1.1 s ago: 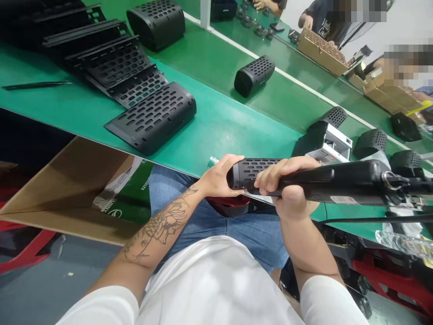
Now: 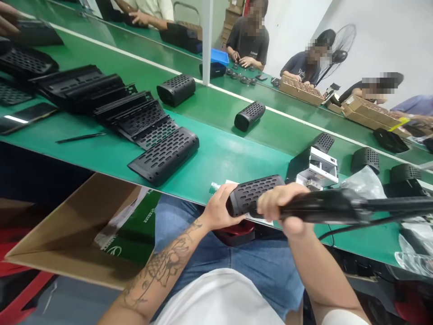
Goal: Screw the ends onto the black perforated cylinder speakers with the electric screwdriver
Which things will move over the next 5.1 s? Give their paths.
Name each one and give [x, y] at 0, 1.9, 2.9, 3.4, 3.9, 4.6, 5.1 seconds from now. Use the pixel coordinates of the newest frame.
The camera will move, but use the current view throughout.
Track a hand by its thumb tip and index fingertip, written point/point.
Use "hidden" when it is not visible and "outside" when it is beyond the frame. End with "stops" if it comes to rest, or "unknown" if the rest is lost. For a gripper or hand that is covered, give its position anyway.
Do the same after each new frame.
black electric screwdriver: [315, 207] hidden [368, 181] [345, 205] [312, 192] [319, 196] [362, 180]
left hand: [243, 214]/[238, 185] [266, 209]/[272, 181] [263, 211]/[270, 181] [249, 208]/[260, 181] [250, 208]/[263, 181] [250, 207]/[261, 182] [254, 208]/[264, 184]

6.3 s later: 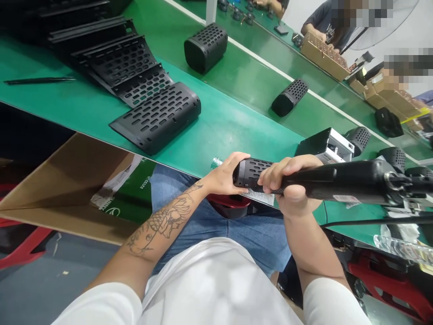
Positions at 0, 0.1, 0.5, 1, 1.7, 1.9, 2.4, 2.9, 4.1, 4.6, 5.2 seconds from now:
black electric screwdriver: [335, 182] [321, 177] [311, 182] [336, 182] [398, 185] [417, 199] [418, 213] outside [372, 202] [402, 182] [390, 207]
black perforated cylinder speaker: [262, 175] [260, 175] [257, 174] [261, 175] [364, 95] [353, 105] [340, 123] stops
black perforated cylinder speaker: [290, 97] [290, 97] [290, 97] [290, 97] [290, 97] [290, 97] [340, 85] [259, 169] [258, 174] [260, 174] [261, 174]
left hand: [245, 191]/[250, 157] [245, 191]/[251, 158] [247, 191]/[253, 157] [241, 192]/[249, 156] [315, 119]/[303, 98] [318, 126]/[310, 106] [294, 108]/[282, 89] [231, 179]/[239, 151] [231, 188]/[247, 159] [233, 187]/[246, 157] [235, 188]/[245, 159]
right hand: [284, 192]/[285, 180] [276, 187]/[280, 179] [259, 192]/[271, 187] [299, 205]/[289, 179] [372, 175]/[365, 176] [417, 205]/[386, 189] outside/[424, 205] outside/[420, 213] [342, 205]/[331, 198] [413, 172]/[396, 172] outside/[380, 192]

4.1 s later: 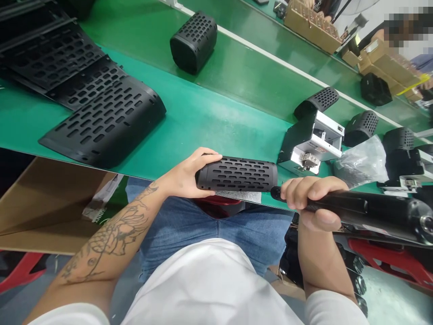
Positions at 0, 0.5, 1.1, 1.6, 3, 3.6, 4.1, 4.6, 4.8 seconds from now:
black electric screwdriver: [355, 209] [395, 172] [376, 217] [330, 201] [379, 164] [295, 219] [258, 214] [258, 201] [342, 208]
left hand: [213, 191]/[224, 159] [215, 190]/[221, 157] [218, 190]/[221, 159] [220, 194]/[223, 162] [219, 191]/[221, 160] [224, 193]/[224, 161] [226, 195]/[227, 162] [224, 193]/[225, 161] [224, 191]/[218, 165]
right hand: [319, 214]/[309, 202] [408, 159]/[389, 159] [432, 246]/[363, 197] [293, 213]/[278, 190] [377, 150]/[363, 158] [241, 251]/[238, 206] [198, 253]/[213, 209] [207, 230]/[213, 204] [328, 242]/[282, 189]

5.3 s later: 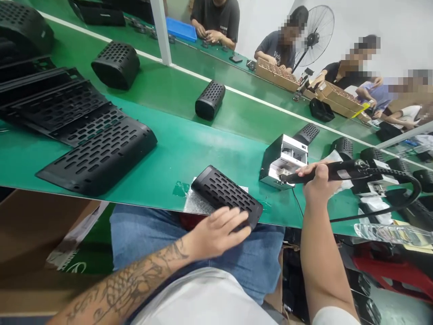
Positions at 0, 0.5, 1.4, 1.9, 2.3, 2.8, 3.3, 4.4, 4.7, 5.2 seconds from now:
black electric screwdriver: [328, 172] [324, 206] [301, 201] [339, 167] [331, 174] [282, 199] [268, 198] [328, 175] [324, 171] [304, 213]
left hand: [232, 232]/[248, 228] [233, 206]/[242, 178] [235, 205]/[243, 177] [239, 206]/[245, 177] [222, 208]/[237, 178] [222, 206]/[236, 179] [222, 206]/[236, 179] [217, 210]/[228, 177] [213, 213]/[210, 170] [215, 211]/[214, 174]
right hand: [318, 160]/[316, 168] [314, 215]/[299, 199] [267, 211]/[269, 205] [324, 156]/[322, 163] [316, 163]/[317, 169] [250, 206]/[250, 199] [233, 213]/[242, 205] [312, 165]/[315, 169] [312, 157]/[316, 165] [300, 206]/[298, 197]

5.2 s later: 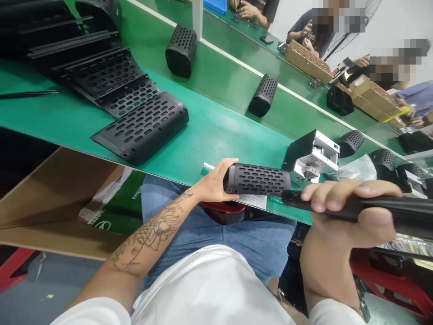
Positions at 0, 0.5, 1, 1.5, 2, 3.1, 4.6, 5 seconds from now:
black electric screwdriver: [365, 209] [299, 189] [292, 193] [373, 181] [363, 177] [386, 227] [345, 195] [383, 176]
black perforated cylinder speaker: [257, 180] [252, 180] [253, 182] [253, 176] [304, 113] [316, 122] stops
black perforated cylinder speaker: [263, 95] [263, 95] [263, 95] [263, 95] [263, 95] [258, 150] [248, 173] [252, 174]
left hand: [235, 196]/[239, 160] [239, 198]/[241, 160] [240, 197]/[242, 161] [230, 190]/[235, 159] [289, 130]/[277, 109] [218, 163]/[219, 135] [214, 190]/[223, 158] [217, 192]/[224, 160]
right hand: [366, 202]/[355, 194] [258, 192]/[265, 188] [245, 203]/[256, 196] [342, 176]/[330, 171] [338, 164]/[342, 171] [415, 233]/[395, 219] [299, 195]/[305, 194] [375, 164]/[371, 168]

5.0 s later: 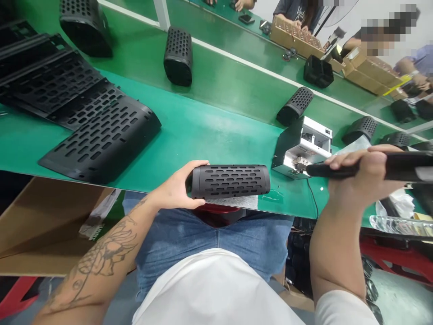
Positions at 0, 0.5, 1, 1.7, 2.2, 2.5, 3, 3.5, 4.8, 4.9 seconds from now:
black electric screwdriver: [379, 167] [370, 190] [317, 205] [303, 204] [369, 163] [362, 171] [379, 188] [270, 217] [359, 156] [369, 159]
black perforated cylinder speaker: [229, 181] [240, 181] [240, 181] [239, 182] [240, 182] [241, 182] [241, 180] [239, 182] [229, 186] [236, 185]
left hand: [203, 199]/[208, 163] [215, 204]/[215, 161] [218, 203]/[218, 163] [219, 202]/[217, 163] [217, 201]/[215, 164] [218, 201]/[215, 164] [221, 202]/[218, 164] [223, 203]/[220, 164] [232, 240]/[224, 215] [235, 241]/[243, 225]
right hand: [369, 153]/[365, 157] [364, 177]/[360, 177] [270, 205]/[276, 197] [246, 209]/[261, 208] [347, 142]/[349, 153] [340, 151]/[342, 157] [361, 175]/[360, 175] [203, 233]/[228, 203] [345, 142]/[344, 151] [349, 140]/[347, 151]

